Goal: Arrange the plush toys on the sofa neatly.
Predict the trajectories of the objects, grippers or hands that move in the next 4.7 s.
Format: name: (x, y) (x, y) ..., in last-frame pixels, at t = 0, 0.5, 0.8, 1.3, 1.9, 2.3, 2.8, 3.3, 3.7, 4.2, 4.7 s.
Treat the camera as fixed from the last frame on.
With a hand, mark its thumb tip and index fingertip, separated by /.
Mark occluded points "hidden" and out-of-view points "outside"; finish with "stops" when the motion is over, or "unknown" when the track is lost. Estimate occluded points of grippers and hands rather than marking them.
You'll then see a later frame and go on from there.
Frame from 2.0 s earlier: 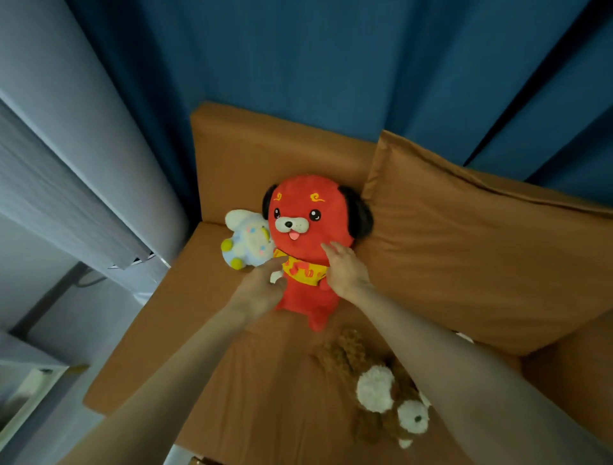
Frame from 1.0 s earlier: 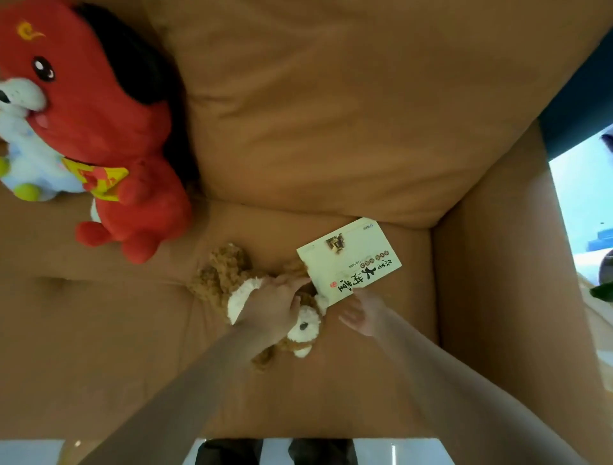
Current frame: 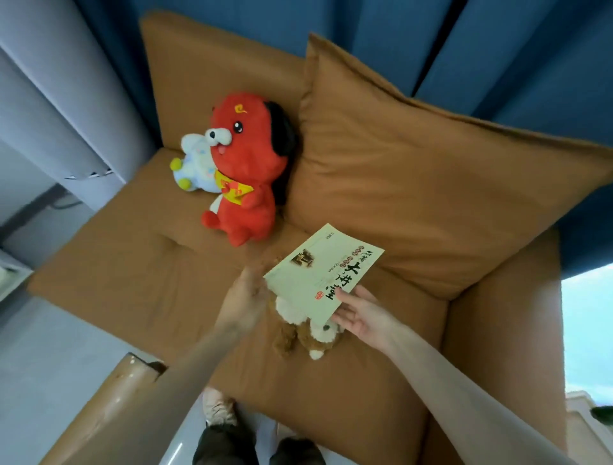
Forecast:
pale green paperback book: (323, 272) outside outside hidden outside outside outside outside outside outside outside
left hand: (262, 284)/(264, 273) outside outside outside outside outside outside outside outside outside outside
right hand: (332, 295)/(331, 285) (92, 375)/(94, 349) outside outside outside outside outside outside outside outside outside

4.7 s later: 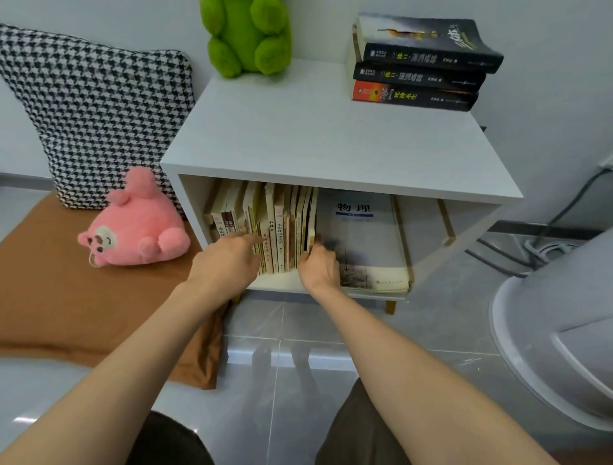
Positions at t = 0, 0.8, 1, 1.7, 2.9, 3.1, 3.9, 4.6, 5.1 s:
pink bear plush: (134, 225) (134, 225) (134, 225) (134, 225) (141, 247) (137, 247) (150, 215) (187, 216) (180, 224)
left hand: (256, 252)/(262, 233) (256, 250)/(263, 231) (235, 258)/(243, 238) (83, 290)/(93, 271) (116, 266)/(111, 278) (119, 263)/(117, 266) (121, 252)/(118, 240) (109, 212)/(127, 212) (86, 230)/(95, 218)
right hand: (306, 251)/(307, 253) (294, 254)/(297, 248) (291, 268)/(291, 267) (173, 269)/(170, 256) (159, 284)/(143, 285) (143, 224)/(132, 219) (177, 224)/(178, 218) (200, 240)/(214, 239) (173, 240)/(188, 240)

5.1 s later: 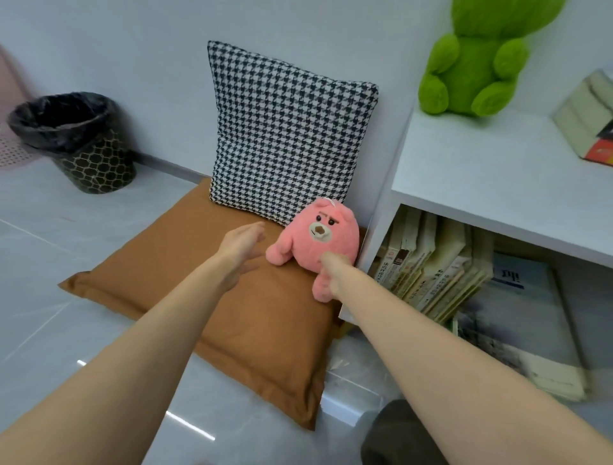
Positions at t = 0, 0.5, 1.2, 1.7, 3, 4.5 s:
left hand: (261, 232)/(266, 222) (247, 185)/(256, 161) outside (456, 6)/(441, 2) unknown
right hand: (321, 260)/(327, 262) (342, 220)/(336, 208) outside (555, 38)/(544, 37) unknown

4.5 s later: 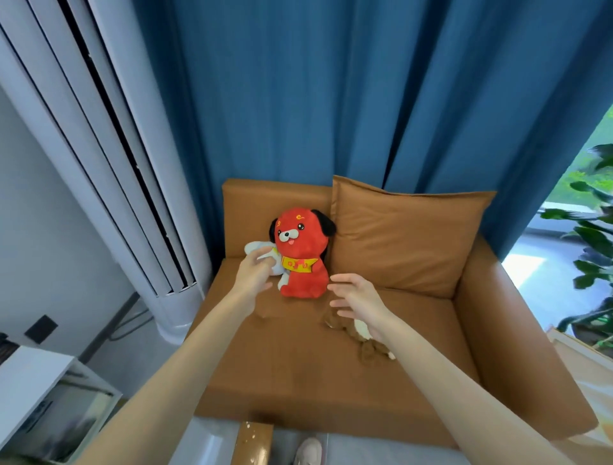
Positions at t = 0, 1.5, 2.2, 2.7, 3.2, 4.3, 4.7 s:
red dog plush with yellow scarf: (303, 251) (308, 261) hidden hidden (295, 242) stops
small pale blue and white plush: (263, 255) (263, 255) (265, 258) (262, 259) (252, 248) (251, 257) (251, 257)
left hand: (270, 260)/(271, 247) (265, 234)/(264, 229) (275, 263)/(275, 243) (267, 259)/(261, 247) (254, 241)/(246, 235) (262, 228)/(262, 221) (307, 258)/(311, 249)
right hand: (335, 286)/(330, 277) (288, 222)/(289, 213) unknown

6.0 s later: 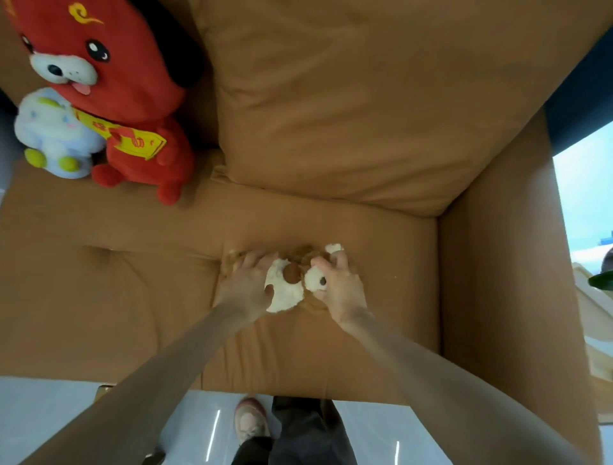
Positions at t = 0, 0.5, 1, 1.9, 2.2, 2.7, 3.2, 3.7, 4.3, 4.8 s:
brown and white teddy bear: (287, 282) (261, 244) (286, 262) (402, 256) (425, 237) (431, 238) (436, 236) (436, 236) hidden hidden
left hand: (270, 281)/(274, 246) (261, 337)/(207, 246) (295, 437)/(245, 278) unknown
right hand: (318, 289)/(313, 261) (300, 305)/(267, 278) (348, 417)/(355, 222) (475, 231)/(472, 185) (473, 222)/(481, 183) (487, 221)/(488, 183) (447, 218)/(430, 182) (157, 435)/(117, 399) outside outside

